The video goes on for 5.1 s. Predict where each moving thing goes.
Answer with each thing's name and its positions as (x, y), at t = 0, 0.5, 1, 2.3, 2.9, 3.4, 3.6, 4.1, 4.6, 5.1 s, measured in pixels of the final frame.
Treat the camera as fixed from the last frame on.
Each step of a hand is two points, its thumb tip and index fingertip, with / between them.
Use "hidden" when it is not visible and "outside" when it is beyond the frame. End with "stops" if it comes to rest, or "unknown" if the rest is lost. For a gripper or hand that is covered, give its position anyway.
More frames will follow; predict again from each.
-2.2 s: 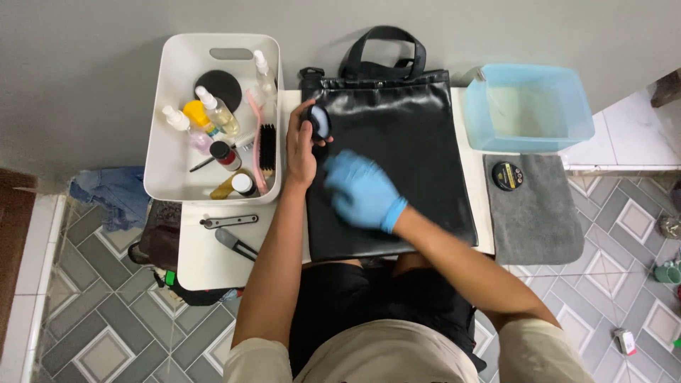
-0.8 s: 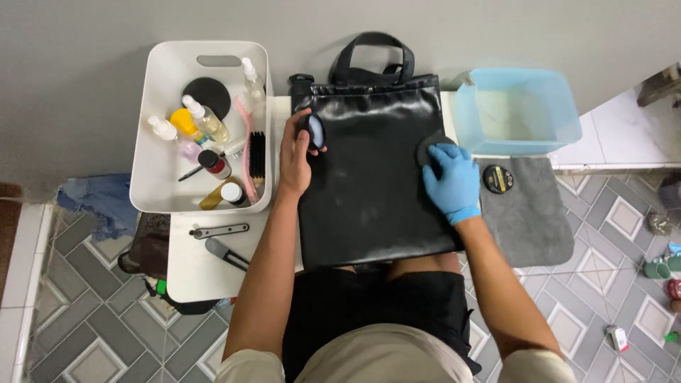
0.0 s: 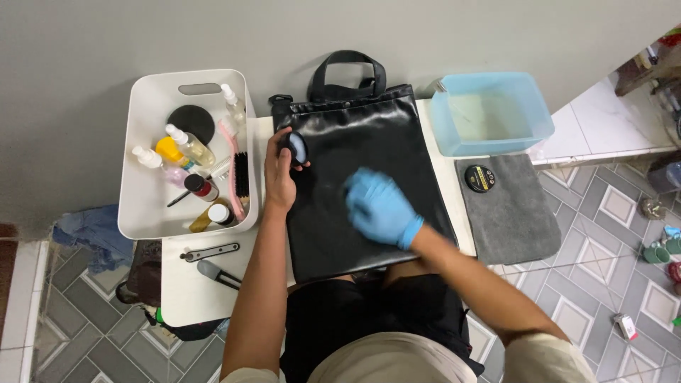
small round open tin of polish: (295, 148) (296, 148) (298, 147) (340, 256) (338, 256) (320, 242) (311, 222) (308, 221) (304, 220) (299, 220)
round black sponge applicator pad: hidden hidden hidden (288, 187) (329, 214) (358, 233) (380, 164) (359, 123) (393, 214) (424, 212)
left hand: (281, 146)/(290, 130) (282, 146)/(291, 129) (286, 145)/(293, 128) (330, 262)/(349, 235) (324, 256)/(345, 233) (301, 246)/(323, 216) (293, 223)/(312, 199) (292, 220)/(309, 200) (285, 221)/(302, 198) (279, 222)/(297, 199)
right hand: (350, 215)/(353, 207) (352, 202)/(340, 179) (366, 214)/(358, 194) (290, 205)/(280, 194) (322, 234)/(316, 221) (354, 253)/(348, 233) (371, 180)/(370, 166) (355, 136)/(353, 122) (379, 229)/(384, 215) (416, 225)/(419, 209)

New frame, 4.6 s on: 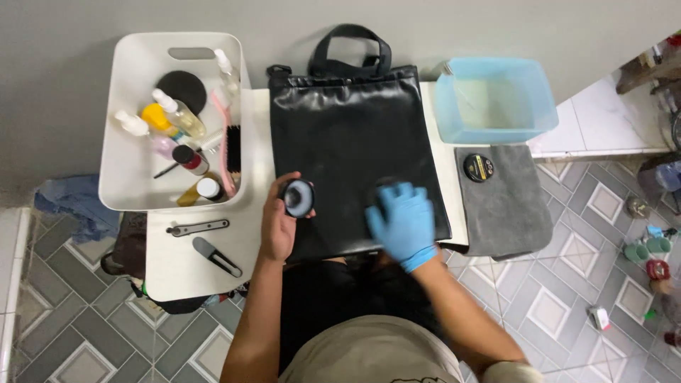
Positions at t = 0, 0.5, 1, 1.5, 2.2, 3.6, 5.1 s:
round black sponge applicator pad: (388, 197) (420, 197) (328, 234) hidden hidden hidden hidden
right hand: (373, 212)/(379, 198) (411, 210)/(415, 193) (318, 259)/(314, 240) (349, 205)/(360, 195) (329, 251)/(315, 229) (308, 212)/(295, 180) (339, 152)/(329, 132)

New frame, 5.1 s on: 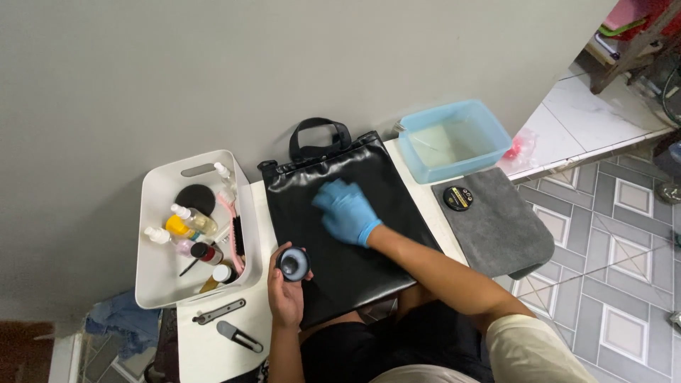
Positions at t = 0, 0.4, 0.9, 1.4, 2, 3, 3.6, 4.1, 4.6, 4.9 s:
small round open tin of polish: (293, 264) (294, 264) (293, 264) (293, 262) (295, 266) (287, 268) (290, 312) (290, 309) (289, 306) (295, 300)
round black sponge applicator pad: hidden hidden hidden hidden hidden hidden (305, 195) (274, 186) (326, 277) (354, 238)
left hand: (277, 268)/(289, 246) (277, 268)/(289, 245) (276, 268)/(289, 244) (275, 268)/(288, 244) (275, 271)/(289, 246) (269, 276)/(280, 249) (272, 326)/(284, 291) (275, 320)/(287, 290) (275, 314)/(284, 288) (279, 308)/(288, 281)
right hand: (327, 217)/(314, 203) (324, 254)/(312, 240) (340, 232)/(330, 218) (344, 203)/(335, 191) (381, 243)/(370, 223) (365, 223)/(352, 204) (301, 213)/(293, 195) (274, 202)/(263, 193) (326, 300)/(318, 293) (376, 220)/(367, 210)

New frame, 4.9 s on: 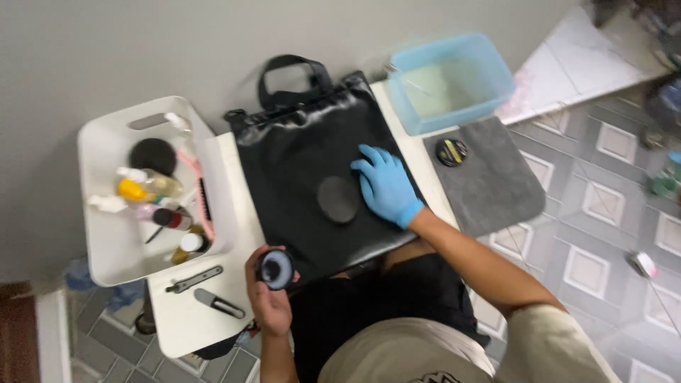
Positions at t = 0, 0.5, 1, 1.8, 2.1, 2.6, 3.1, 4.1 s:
small round open tin of polish: (276, 269) (271, 232) stops
round black sponge applicator pad: (338, 199) (360, 135) (348, 112) (317, 149) (342, 127) (389, 213) (356, 239) (356, 197)
left hand: (258, 280)/(267, 249) (253, 241)/(263, 212) stops
right hand: (363, 178)/(353, 167) (350, 151)/(348, 135) (349, 131)/(345, 117) (314, 168)/(306, 145) (334, 142)/(332, 133) (376, 230)/(375, 223) (381, 225)/(360, 208) (350, 217)/(347, 204)

